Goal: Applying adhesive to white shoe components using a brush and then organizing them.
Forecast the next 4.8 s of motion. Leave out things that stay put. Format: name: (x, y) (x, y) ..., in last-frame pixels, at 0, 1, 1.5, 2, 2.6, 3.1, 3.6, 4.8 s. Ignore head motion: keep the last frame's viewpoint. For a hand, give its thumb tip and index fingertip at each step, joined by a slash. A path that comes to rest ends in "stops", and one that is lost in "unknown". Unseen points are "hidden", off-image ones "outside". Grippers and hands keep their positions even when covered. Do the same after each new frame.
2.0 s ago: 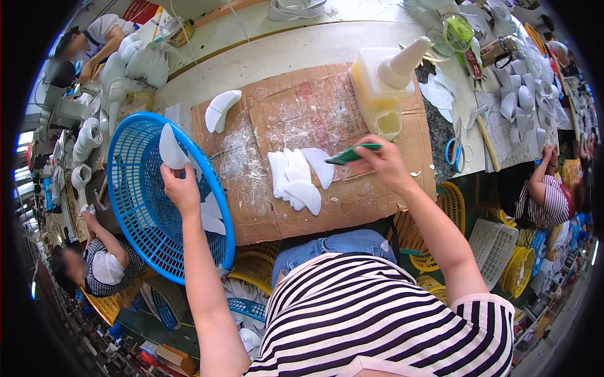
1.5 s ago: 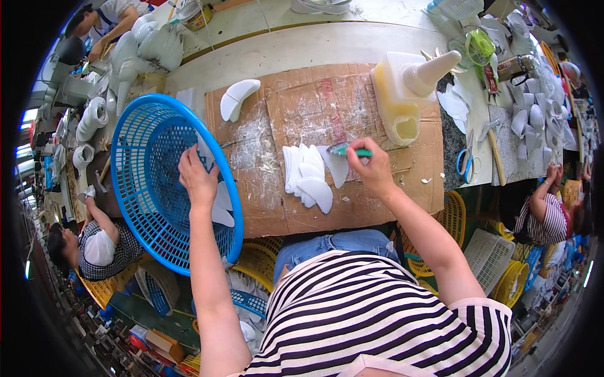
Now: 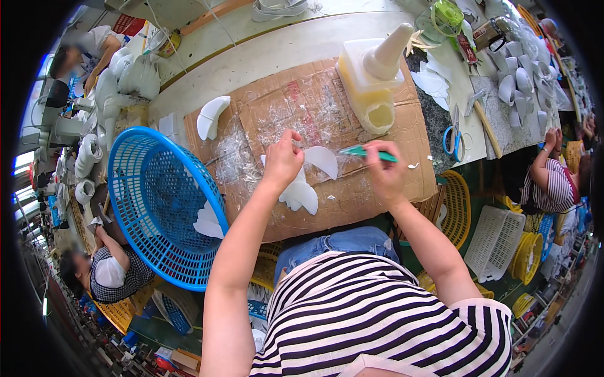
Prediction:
green glue brush: (368, 153) (378, 160) (352, 169) (351, 169) (307, 194) (331, 207) (327, 208) (399, 126)
white crescent shoe piece: (323, 159) (155, 154) (178, 159) (197, 163) (191, 170) stops
white crescent shoe piece: (304, 195) (304, 195) (304, 195) (304, 195) (304, 195) (299, 195) (303, 196) (322, 176)
left hand: (301, 153)/(296, 138) (158, 180)/(150, 178) (184, 182)/(179, 177) (210, 184)/(200, 175) (183, 188)/(176, 184) (281, 200)/(278, 189) (292, 201)/(284, 191) (323, 203)/(321, 189)
right hand: (364, 152)/(367, 148) (379, 151)/(379, 156) (351, 161)/(353, 163) (352, 161)/(356, 164) (312, 203)/(312, 194) (326, 209)/(330, 203) (328, 209)/(332, 204) (404, 122)/(402, 125)

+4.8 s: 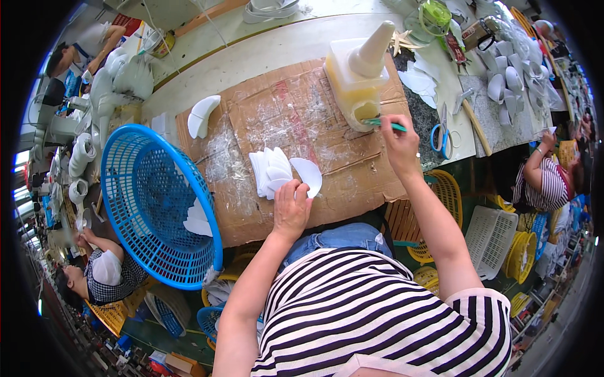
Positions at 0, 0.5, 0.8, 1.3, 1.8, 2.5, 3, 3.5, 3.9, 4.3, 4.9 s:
green glue brush: (383, 123) (321, 172) (335, 173) (330, 167) (313, 191) (312, 201) (310, 202) (311, 203) (388, 114) (347, 157) (319, 172)
white crescent shoe piece: (308, 174) (305, 174) (303, 171) (139, 171) (181, 163) (179, 170) stops
white crescent shoe piece: hidden hidden hidden (288, 192) (288, 192) (288, 192) (288, 192) (290, 193) (297, 179) (301, 184) (303, 182)
left hand: (310, 201)/(307, 187) (309, 199)/(302, 184) (308, 193)/(304, 183) (162, 179)/(143, 177) (200, 176)/(177, 165) (196, 182)/(179, 175) (230, 187)/(222, 181) (278, 192)/(272, 179) (297, 207)/(301, 201) (304, 209)/(305, 201) (302, 203)/(300, 198)
right hand: (388, 119)/(387, 122) (318, 166)/(323, 165) (336, 157)/(340, 164) (329, 161)/(331, 162) (311, 197)/(313, 192) (310, 204)/(313, 200) (311, 208)/(315, 203) (314, 203)/(316, 199) (388, 111)/(388, 113) (349, 142)/(350, 152) (315, 175)/(320, 173)

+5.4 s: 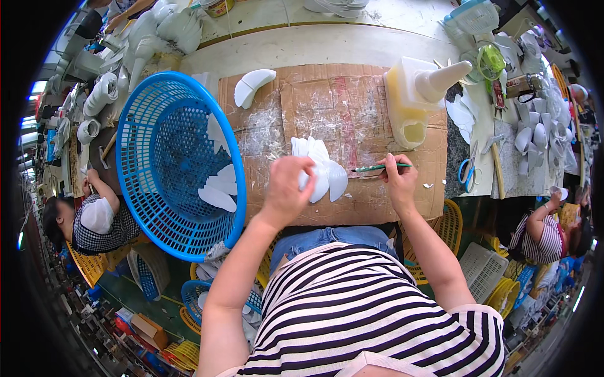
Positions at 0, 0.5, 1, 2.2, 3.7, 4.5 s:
green glue brush: (379, 168) (363, 186) (363, 192) (332, 197) (409, 160) (353, 186)
white crescent shoe piece: (337, 179) (339, 181) (340, 188) (219, 134) stops
white crescent shoe piece: hidden hidden hidden (319, 178) (325, 182) (335, 176)
left hand: (320, 184)/(316, 167) (329, 178)/(337, 162) (326, 179)/(334, 171) (270, 158)/(270, 147) (316, 179)/(318, 165) (327, 201)/(329, 193)
right hand: (389, 155)/(385, 164) (360, 182)/(364, 183) (361, 191)/(365, 188) (331, 202)/(336, 199) (409, 158)/(410, 158) (350, 175)/(355, 174)

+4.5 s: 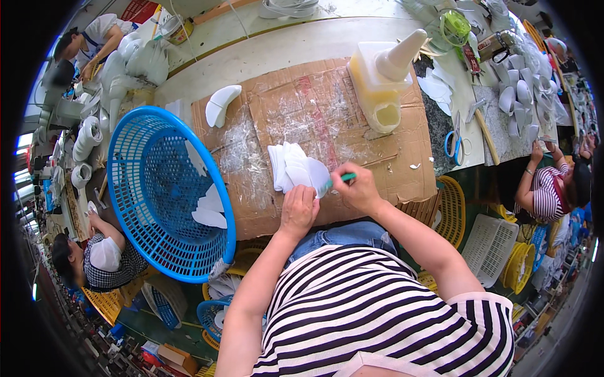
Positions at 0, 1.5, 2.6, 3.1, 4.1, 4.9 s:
green glue brush: (336, 182) (326, 200) (333, 190) (381, 149) (333, 198) (303, 176)
white crescent shoe piece: (318, 175) (198, 159) (198, 159) (198, 159) (198, 159) hidden
white crescent shoe piece: hidden (299, 183) (301, 188) (317, 179) (320, 180) (193, 158)
left hand: (315, 201)/(315, 193) (206, 175)/(184, 163) (285, 184)/(283, 171) (316, 208)/(321, 199) (307, 174)/(313, 157) (184, 168)/(176, 162)
right hand: (331, 172)/(335, 170) (321, 197)/(325, 194) (336, 184)/(337, 181) (384, 135)/(382, 148) (333, 202)/(336, 196) (307, 186)/(308, 178)

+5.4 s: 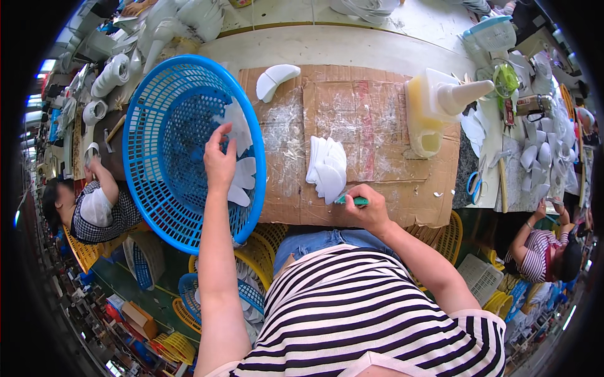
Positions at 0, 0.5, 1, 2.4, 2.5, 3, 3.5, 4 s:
green glue brush: (350, 200) (350, 197) (379, 181) (387, 178) (363, 169) (354, 170) (423, 162) (405, 174)
white crescent shoe piece: (329, 181) (329, 181) (337, 181) (341, 180) (342, 181) (344, 183) (195, 119) (234, 127)
left hand: (232, 141)/(227, 125) (305, 166)/(310, 150) (322, 182)/(327, 170) (344, 201)/(350, 194) (343, 203)/(348, 197) (335, 193)/(340, 189) (192, 151)/(181, 150) (234, 138)/(226, 125)
right hand: (345, 198)/(351, 196) (345, 201)/(350, 198) (376, 181)/(379, 178) (386, 175)/(385, 175) (366, 169)/(367, 168) (355, 165)/(355, 163) (427, 158)/(423, 158) (413, 162)/(406, 171)

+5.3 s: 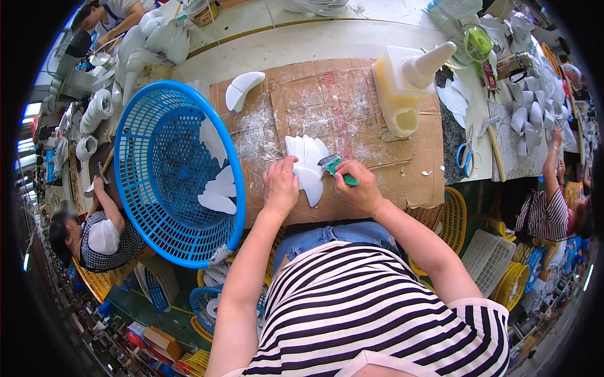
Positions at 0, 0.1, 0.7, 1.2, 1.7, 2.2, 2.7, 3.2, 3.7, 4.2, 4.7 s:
green glue brush: (338, 171) (337, 169) (336, 148) (352, 171) (390, 154) (406, 148) (328, 178) (332, 179) (333, 180) (417, 130) (343, 144)
white crescent shoe piece: (310, 183) (311, 182) (323, 164) (322, 162) (185, 118) (211, 138) stops
white crescent shoe piece: hidden hidden hidden hidden (312, 163) (312, 163) (312, 163) (319, 159) (315, 162) (325, 140) (326, 164)
left hand: (294, 176)/(295, 160) (292, 176)/(294, 162) (319, 190)/(324, 186) (316, 184)/(317, 179) (182, 150)/(171, 151) (217, 154)/(206, 141) (199, 162)/(195, 145) (305, 155)/(316, 141) (302, 153)/(312, 141) (319, 163)/(326, 155) (323, 191)/(328, 186)
right hand: (337, 175)/(341, 172) (337, 175)/(341, 171) (339, 152)/(341, 148) (350, 168)/(354, 169) (395, 148)/(394, 147) (414, 136)/(408, 147) (323, 185)/(327, 181) (333, 184)/(337, 182) (334, 186)/(337, 182) (422, 126)/(420, 131) (340, 143)/(342, 145)

